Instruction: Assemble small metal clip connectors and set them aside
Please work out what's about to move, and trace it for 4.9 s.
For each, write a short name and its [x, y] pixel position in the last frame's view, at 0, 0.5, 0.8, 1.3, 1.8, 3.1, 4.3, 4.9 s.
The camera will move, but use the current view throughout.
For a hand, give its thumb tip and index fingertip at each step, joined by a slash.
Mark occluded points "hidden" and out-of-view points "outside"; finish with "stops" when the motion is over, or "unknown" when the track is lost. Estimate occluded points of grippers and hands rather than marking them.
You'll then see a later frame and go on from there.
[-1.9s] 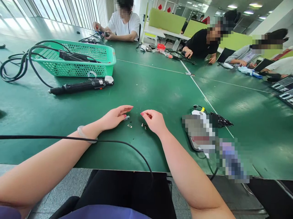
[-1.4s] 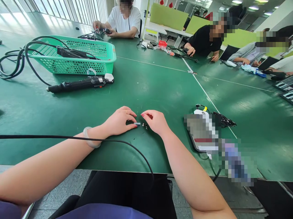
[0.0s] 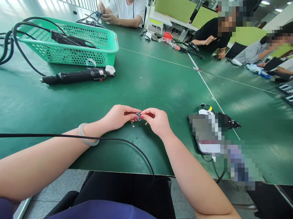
small gray connector housing: [138, 116] [137, 116] [137, 115] [136, 112] [137, 112] [133, 111] [133, 111] [133, 115]
tiny brass contact: [146, 123] [146, 123] hidden hidden hidden hidden [146, 124] [136, 114]
left hand: [137, 116]/[141, 113] [138, 112]/[140, 111] [140, 114]/[141, 109] [138, 114]/[139, 107] [137, 115]/[141, 109] [135, 112]/[134, 109] [133, 113]/[132, 110] [137, 117]/[133, 113]
right hand: [140, 115]/[140, 115] [140, 112]/[140, 115] [140, 112]/[141, 117] [140, 114]/[138, 115] [141, 113]/[139, 115] [141, 110]/[136, 112] [148, 122]/[147, 124] [137, 114]/[134, 115]

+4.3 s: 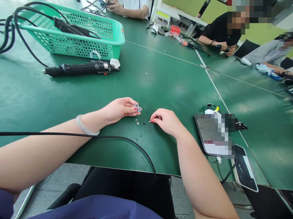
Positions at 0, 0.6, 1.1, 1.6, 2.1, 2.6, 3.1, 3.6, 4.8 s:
tiny brass contact: [150, 122] [140, 111] hidden hidden hidden hidden hidden hidden hidden
tiny black insert: [144, 123] [144, 123] [144, 123] [144, 123] [144, 121] [145, 118] [145, 115] [142, 110] hidden
right hand: [153, 119]/[151, 122] [143, 111]/[140, 112] [146, 111]/[141, 108] [144, 113]/[139, 111] [139, 122]/[138, 121] [143, 125]/[144, 123] [146, 115]/[146, 116] [144, 110]/[143, 111] [146, 111]/[141, 111]

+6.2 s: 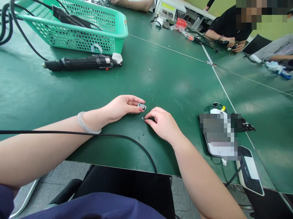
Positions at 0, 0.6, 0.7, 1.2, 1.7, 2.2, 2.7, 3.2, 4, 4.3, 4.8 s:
rectangular slotted metal clip: [143, 119] [148, 116] [147, 114] [147, 112] [150, 112] [152, 110] [152, 113] [146, 116] [144, 115] [147, 113] [143, 111]
left hand: [143, 109]/[144, 103] [143, 109]/[145, 103] [143, 109]/[145, 103] [144, 109]/[145, 104] [144, 109]/[145, 104] [144, 110]/[145, 104] [144, 110]/[145, 104] [144, 110]/[145, 104] [143, 111]/[145, 104] [143, 112]/[143, 105] [145, 116]/[144, 109]
right hand: [146, 120]/[145, 120] [152, 114]/[149, 117] [151, 114]/[149, 116] [150, 112]/[149, 113] [155, 111]/[153, 112] [156, 111]/[153, 113] [156, 115]/[151, 117] [150, 115]/[146, 116] [148, 114]/[146, 116] [153, 111]/[151, 114] [150, 109]/[147, 112]

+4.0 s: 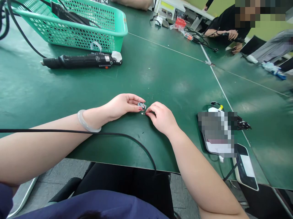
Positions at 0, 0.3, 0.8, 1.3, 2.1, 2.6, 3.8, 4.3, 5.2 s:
rectangular slotted metal clip: [143, 113] [147, 111] [143, 109] [142, 110] [146, 106] [145, 103] hidden hidden hidden
left hand: [143, 109]/[145, 103] [143, 110]/[143, 103] [145, 114]/[143, 107] [145, 115]/[144, 108] [144, 114]/[145, 99] [146, 114]/[147, 98] [93, 86]/[92, 86] [94, 90]/[89, 85] [111, 83]/[113, 85]
right hand: [147, 113]/[146, 115] [153, 109]/[151, 112] [150, 108]/[147, 110] [149, 108]/[145, 111] [149, 109]/[147, 106] [148, 106]/[147, 103] [150, 105]/[150, 100] [153, 104]/[152, 100] [153, 104]/[151, 101]

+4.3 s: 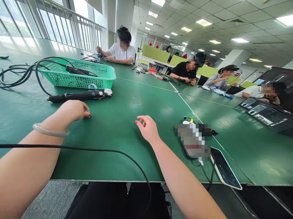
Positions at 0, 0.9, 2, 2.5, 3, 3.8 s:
left hand: [90, 115]/[87, 112] [105, 109]/[106, 111] [127, 117]/[129, 119] [125, 113]/[128, 116] [126, 112]/[129, 115] [131, 111]/[135, 111]

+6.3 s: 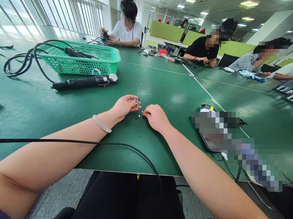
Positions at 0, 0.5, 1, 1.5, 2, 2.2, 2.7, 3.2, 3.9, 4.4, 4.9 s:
small gray connector housing: [138, 102] [140, 104] [144, 109] [145, 109] [142, 105] [138, 102] [144, 109] [145, 111] [143, 106] stops
tiny brass contact: [139, 116] [139, 116] [139, 116] [139, 116] [139, 116] [140, 116] [147, 107] hidden hidden hidden hidden
left hand: [139, 101]/[138, 99] [140, 103]/[141, 102] [146, 106]/[148, 110] [146, 107]/[148, 110] [141, 104]/[143, 103] [137, 101]/[137, 100] [144, 107]/[147, 108] [144, 109]/[148, 111] [142, 105]/[146, 104] stops
right hand: [145, 113]/[143, 117] [145, 113]/[144, 116] [149, 106]/[146, 110] [150, 106]/[146, 110] [149, 107]/[145, 108] [141, 116]/[139, 114] [150, 106]/[147, 109] [149, 106]/[144, 109] [148, 105]/[142, 103] stops

